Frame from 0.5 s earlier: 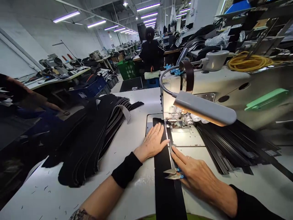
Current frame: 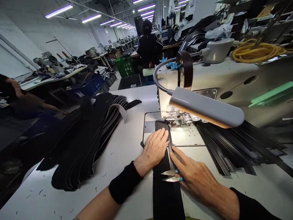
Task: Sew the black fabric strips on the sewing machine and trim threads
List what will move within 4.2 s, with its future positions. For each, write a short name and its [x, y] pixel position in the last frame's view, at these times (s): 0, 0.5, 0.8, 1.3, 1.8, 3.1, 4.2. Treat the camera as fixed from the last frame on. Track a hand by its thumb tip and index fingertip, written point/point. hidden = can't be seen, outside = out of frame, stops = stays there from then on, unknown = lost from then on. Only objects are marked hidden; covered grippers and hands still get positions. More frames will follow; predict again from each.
blue-handled thread snips: [173, 176] [178, 186] [178, 186] [179, 185] [179, 185] [181, 189] [186, 205]
narrow black zipper tape: [177, 183] [177, 180] [177, 179] [177, 178] [177, 178] [177, 176] [179, 172]
left hand: [167, 141]/[167, 132] [169, 139]/[169, 131] [170, 139]/[171, 131] [171, 139]/[172, 131] [171, 138]/[172, 131] [168, 146]/[170, 134] [174, 160]/[178, 152]
right hand: [184, 171]/[171, 154] [190, 179]/[172, 158] [191, 180]/[172, 158] [191, 180]/[172, 158] [191, 179]/[172, 158] [194, 184]/[174, 163] [191, 186]/[178, 171]

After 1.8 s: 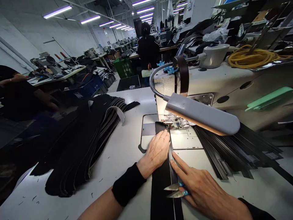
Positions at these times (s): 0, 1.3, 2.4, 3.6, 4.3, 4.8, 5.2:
blue-handled thread snips: [177, 191] [179, 195] [184, 211] [184, 209] [184, 205] [184, 207] [185, 209]
wide black fabric strip: [163, 172] [162, 174] [165, 170] [164, 141] [163, 134] [162, 127] [161, 125]
narrow black zipper tape: [175, 183] [175, 181] [177, 177] [172, 142] [171, 138] [170, 133] [170, 130]
left hand: [169, 142]/[170, 134] [165, 150]/[168, 137] [171, 164]/[176, 156] [171, 165]/[176, 153] [167, 165]/[175, 160] [161, 153]/[173, 146] [164, 144]/[171, 138]
right hand: [189, 184]/[170, 162] [192, 189]/[172, 167] [189, 191]/[176, 176] [183, 191]/[175, 176] [182, 186]/[175, 172] [184, 188]/[175, 175] [183, 187]/[175, 175]

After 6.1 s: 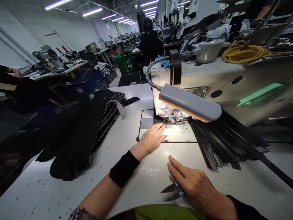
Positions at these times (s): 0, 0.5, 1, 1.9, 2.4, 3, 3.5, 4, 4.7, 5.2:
blue-handled thread snips: [174, 192] [174, 192] [174, 192] hidden hidden outside outside outside outside [88, 214]
wide black fabric strip: [156, 116] [156, 115] [156, 114] [151, 104] [136, 140] [96, 159] [92, 176] outside outside outside
narrow black zipper tape: hidden hidden hidden [155, 103] [141, 134] [88, 160] [88, 176] hidden hidden hidden
left hand: [166, 135]/[166, 127] [165, 135]/[166, 126] [166, 134]/[166, 128] [157, 133]/[160, 127] [150, 147]/[140, 138] [86, 165]/[90, 163] [85, 177]/[89, 174] outside unknown

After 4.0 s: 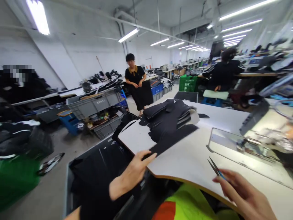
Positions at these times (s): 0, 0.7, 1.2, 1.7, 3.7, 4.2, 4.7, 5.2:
blue-handled thread snips: [218, 171] [186, 150] [191, 158] [195, 164] outside outside hidden [231, 175]
wide black fabric strip: [167, 142] [145, 155] [95, 154] [97, 177] hidden hidden hidden hidden
narrow black zipper tape: hidden hidden hidden hidden outside outside outside [237, 181]
left hand: [144, 163]/[156, 155] [120, 180]/[134, 172] [92, 177]/[97, 161] [101, 161]/[101, 157] [222, 148]/[228, 144] stops
right hand: [220, 180]/[217, 174] [183, 152]/[185, 148] unknown

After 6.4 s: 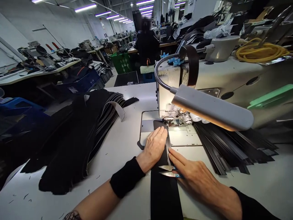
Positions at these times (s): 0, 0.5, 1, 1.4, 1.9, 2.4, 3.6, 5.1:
blue-handled thread snips: [172, 172] [172, 169] [172, 169] [173, 169] [172, 169] [172, 169] [173, 176] [179, 192]
wide black fabric strip: [161, 172] [162, 169] [162, 169] [162, 169] [161, 169] [161, 170] [161, 181] [164, 162]
narrow black zipper tape: [174, 180] [174, 177] [175, 176] [175, 176] [174, 177] [175, 177] [178, 197] [176, 172]
left hand: [162, 136]/[166, 130] [161, 137]/[167, 129] [163, 136]/[167, 128] [163, 135]/[167, 127] [162, 134]/[167, 128] [162, 137]/[167, 128] [162, 177]/[163, 174] [166, 150]/[172, 143]
right hand: [179, 168]/[167, 153] [179, 166]/[169, 152] [181, 165]/[169, 151] [179, 165]/[169, 152] [180, 164]/[168, 150] [180, 165]/[168, 152] [182, 170]/[169, 160] [188, 181]/[173, 170]

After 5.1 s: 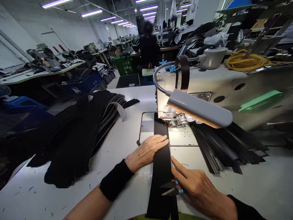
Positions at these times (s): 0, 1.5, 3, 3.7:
wide black fabric strip: [161, 161] [161, 132] [161, 125] [158, 120]
narrow black zipper tape: [172, 169] [169, 136] [168, 130] [166, 125]
left hand: [163, 149]/[169, 143] [162, 156]/[169, 147] [171, 150]/[169, 139] [171, 141]/[167, 131]
right hand: [183, 178]/[170, 167] [178, 173]/[171, 162] [183, 174]/[171, 168] [185, 174]/[171, 166]

